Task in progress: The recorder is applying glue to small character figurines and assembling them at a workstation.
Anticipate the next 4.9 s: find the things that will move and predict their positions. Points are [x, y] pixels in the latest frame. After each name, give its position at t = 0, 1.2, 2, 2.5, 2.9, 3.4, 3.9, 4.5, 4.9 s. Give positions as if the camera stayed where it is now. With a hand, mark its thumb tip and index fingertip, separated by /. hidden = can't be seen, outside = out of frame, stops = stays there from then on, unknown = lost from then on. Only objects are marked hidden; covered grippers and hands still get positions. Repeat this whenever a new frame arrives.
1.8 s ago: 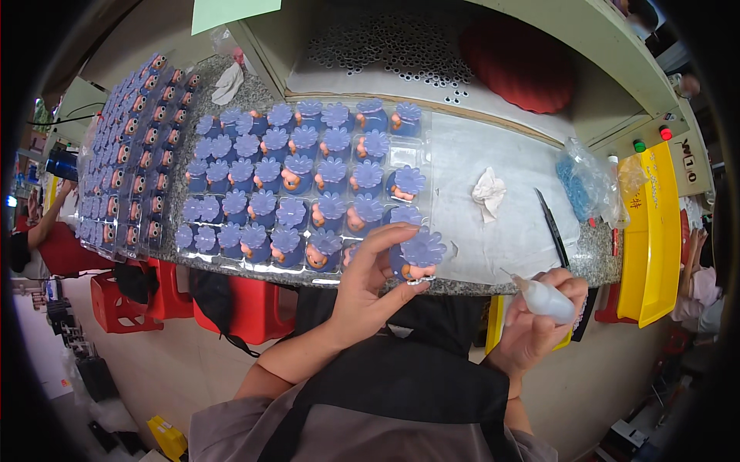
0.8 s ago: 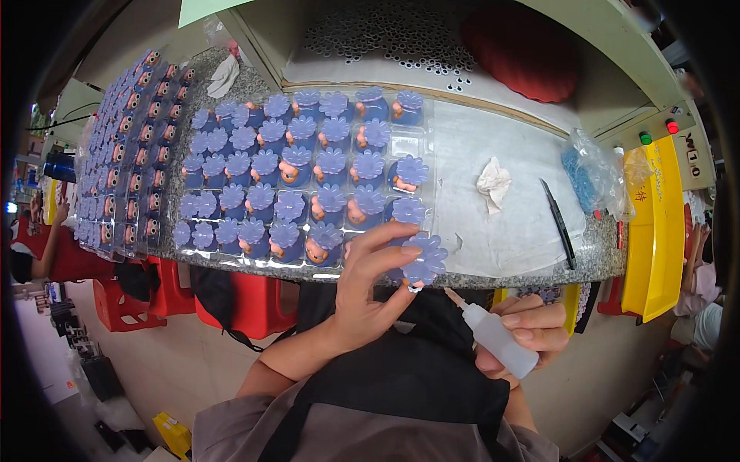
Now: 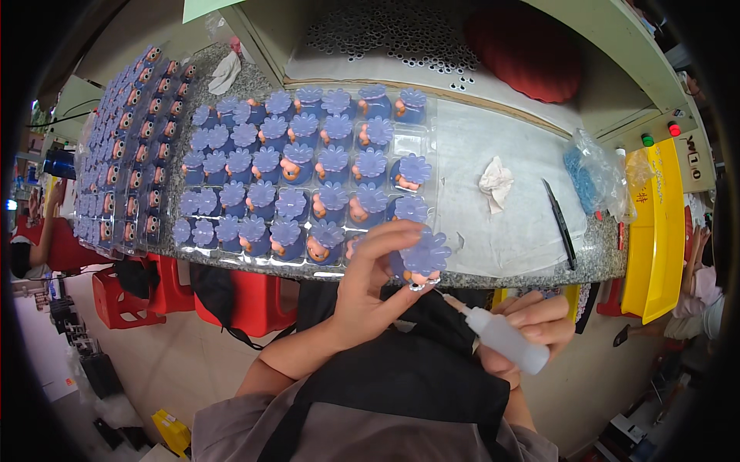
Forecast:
translucent glue bottle: [508, 340] [479, 310] [471, 286] [476, 287] [476, 286] [478, 290] [473, 289] [471, 278] [476, 287]
purple hooded figurine: [421, 258] [426, 259] [423, 263] [437, 259] [439, 256] [438, 259] [434, 264] [431, 255] [437, 266]
left hand: [425, 289]/[408, 239] [427, 296]/[416, 228] [425, 297]/[420, 233] [413, 288]/[404, 236] [414, 284]/[412, 271] [413, 285]/[415, 264] [418, 288]/[427, 244] [419, 278]/[422, 234] [423, 289]/[428, 242]
right hand: [472, 377]/[525, 331] [437, 287]/[451, 283] [435, 287]/[455, 247] [441, 287]/[456, 252] [442, 287]/[454, 253] [441, 290]/[450, 256] [439, 293]/[445, 256] [436, 285]/[445, 245] [434, 293]/[447, 251]

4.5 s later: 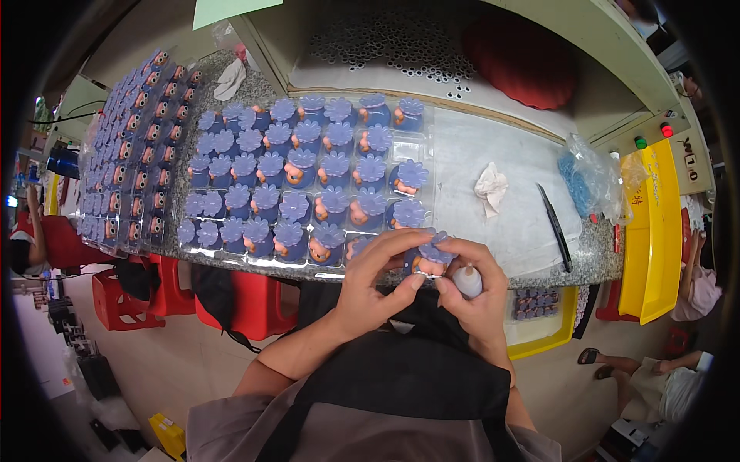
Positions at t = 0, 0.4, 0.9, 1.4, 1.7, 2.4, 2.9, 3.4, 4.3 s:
translucent glue bottle: [467, 281] [472, 290] [467, 260] [507, 272] [507, 266] [499, 261] [557, 293] [511, 335] [497, 342]
purple hooded figurine: [429, 259] [434, 269] [429, 247] [410, 150] stops
purple hooded figurine: [408, 113] [408, 113] [408, 113] [408, 113] [413, 112] [400, 137] [435, 253] [435, 265] [429, 269]
tiny white toy glasses: [427, 275] [432, 284] [429, 243] [408, 162] stops
left hand: [418, 281]/[421, 239] [421, 292]/[426, 247] [415, 239]/[412, 220] [409, 158]/[409, 138] [420, 122]/[422, 105] [383, 118]/[390, 101] [423, 275]/[427, 219] [432, 302]/[421, 227] [432, 311]/[422, 231]
right hand: [433, 288]/[442, 250] [432, 295]/[444, 255] [437, 266]/[442, 214] [491, 268]/[491, 229] [489, 263]/[487, 229] [492, 271]/[501, 240] [570, 304]/[571, 282] [466, 356]/[530, 338] [458, 372]/[516, 342]

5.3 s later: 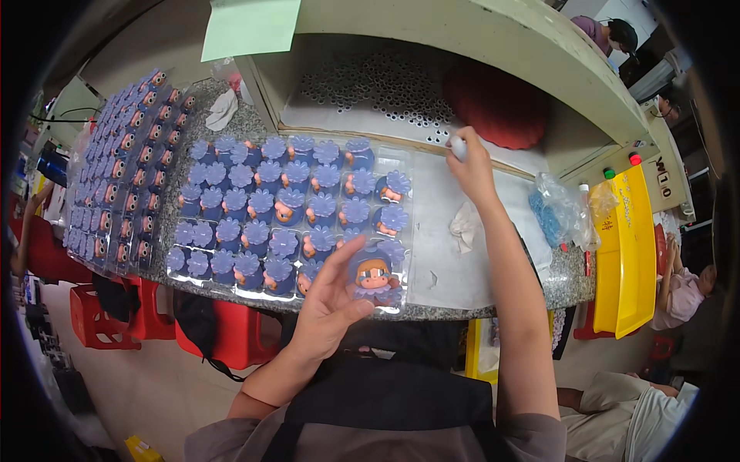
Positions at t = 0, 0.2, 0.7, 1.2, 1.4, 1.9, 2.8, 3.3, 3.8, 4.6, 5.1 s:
translucent glue bottle: [459, 147] [448, 142] [499, 191] [484, 275] [472, 294] [450, 298] [437, 304] [432, 304] [431, 310] [484, 310] [487, 354]
purple hooded figurine: [372, 276] [360, 266] [384, 256] [383, 261] [385, 266] [396, 287] [388, 288] [385, 292] [383, 284] [396, 287] [396, 288]
tiny white toy glasses: hidden hidden hidden [449, 268] [429, 294] [404, 303] [397, 307] [393, 311] [398, 296] [400, 307] [394, 311]
left hand: [371, 305]/[355, 239] [363, 296]/[347, 231] [382, 285]/[378, 226] [390, 286]/[381, 226] [383, 293]/[381, 233] [389, 310]/[400, 266] [394, 315]/[395, 283] [391, 314]/[392, 290] [388, 303]/[385, 267] [394, 313]/[386, 261] [394, 308]/[390, 267]
right hand: [447, 154]/[452, 141] [440, 148]/[443, 138] [477, 185]/[478, 182] [454, 274]/[459, 266] [432, 297]/[443, 289] [417, 303]/[422, 298] [406, 309]/[411, 305] [404, 309]/[407, 307] [410, 311]/[416, 291] [478, 325]/[489, 287] [465, 376]/[507, 343]

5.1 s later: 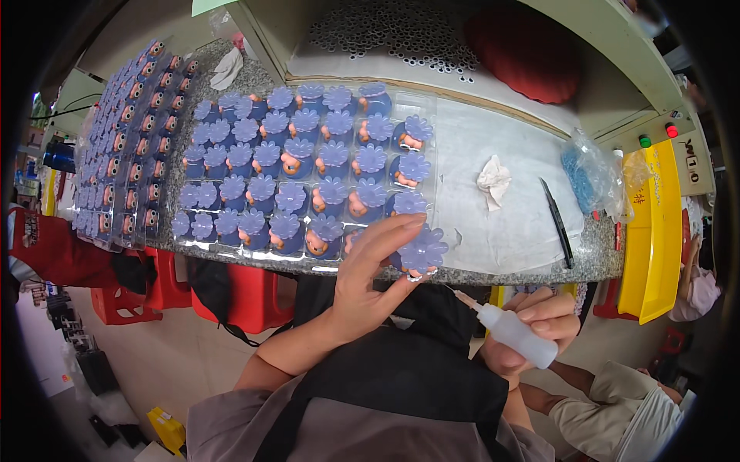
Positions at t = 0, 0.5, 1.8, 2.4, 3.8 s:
translucent glue bottle: [518, 336] [499, 332] [488, 278] [470, 279] [475, 275]
purple hooded figurine: [419, 251] hidden [420, 252] [427, 258] [438, 252]
tiny white toy glasses: [415, 277] hidden [421, 278] [426, 282] [434, 272]
right hand: [492, 361]/[541, 324] [467, 367]/[514, 326] [456, 285]/[482, 256] [435, 291]/[440, 246] [442, 280]/[451, 244]

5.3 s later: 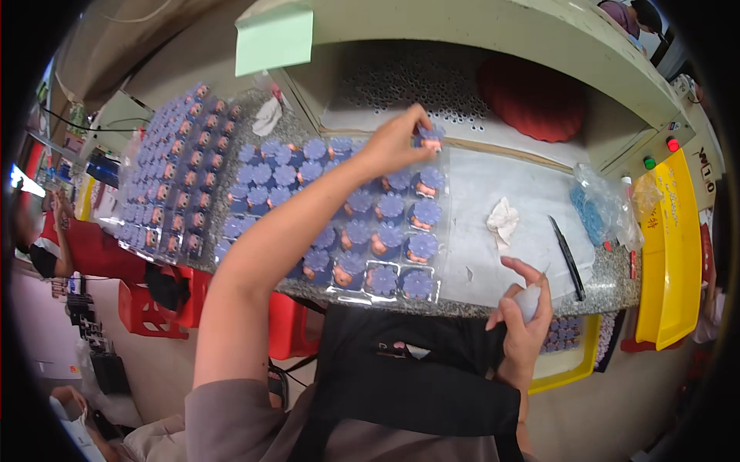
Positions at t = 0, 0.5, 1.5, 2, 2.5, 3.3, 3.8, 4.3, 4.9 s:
translucent glue bottle: [527, 303] [521, 298] [492, 302] [517, 353] [497, 356] [490, 359] [485, 352] [513, 144] [525, 171]
purple hooded figurine: [429, 140] [428, 157] stops
purple hooded figurine: hidden hidden [442, 290] [437, 295] [439, 297] [435, 294] [424, 286] [413, 278] [409, 268]
tiny white toy glasses: [431, 148] [429, 155] [425, 170] stops
left hand: [435, 154]/[422, 133] [413, 165]/[422, 144] [445, 320]/[443, 257] [439, 331]/[428, 261] stops
right hand: [504, 298]/[515, 265] [503, 297]/[508, 269] [497, 316]/[501, 277] [491, 373]/[542, 346] [465, 383]/[517, 357] [460, 386]/[510, 361] [454, 375]/[503, 354] [501, 153]/[505, 139] [501, 172]/[500, 166]

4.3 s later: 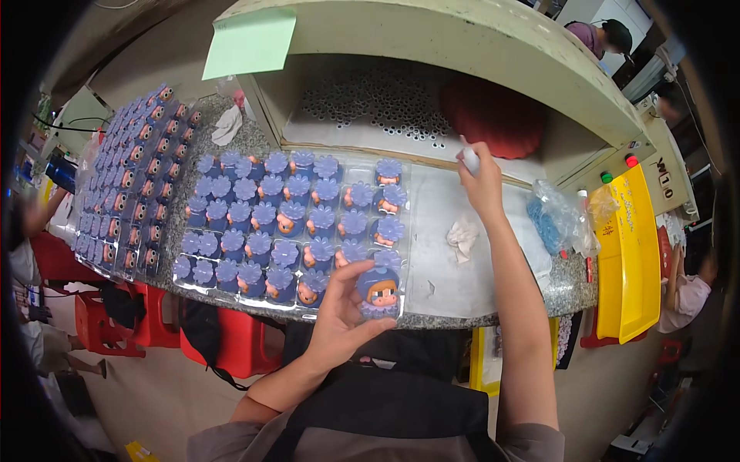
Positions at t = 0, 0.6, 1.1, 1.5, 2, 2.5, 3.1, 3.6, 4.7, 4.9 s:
translucent glue bottle: [471, 159] [483, 185] [451, 306] [440, 311] [437, 311] [427, 314] [425, 312] [470, 309] [460, 363] [461, 365]
purple hooded figurine: [378, 291] [373, 281] [387, 291] [388, 295] [386, 296] [381, 301] [372, 290] [396, 297] hidden hidden
tiny white toy glasses: hidden [455, 186] [409, 313] [399, 315] [396, 316] [389, 322] [388, 307] [397, 319] hidden hidden
left hand: [391, 325]/[369, 265] [383, 313]/[363, 255] [395, 321]/[383, 269] [386, 332]/[392, 285] [387, 332]/[391, 290] [388, 326]/[386, 302] [378, 313]/[372, 280] [402, 329]/[391, 270] unknown
right hand: [458, 167]/[462, 154] [460, 186]/[459, 180] [419, 311]/[425, 306] [410, 316]/[415, 310] [408, 317]/[412, 311] [399, 321]/[406, 319] [401, 317]/[409, 303] [465, 324]/[475, 289] [430, 373]/[474, 357] [428, 376]/[474, 357]

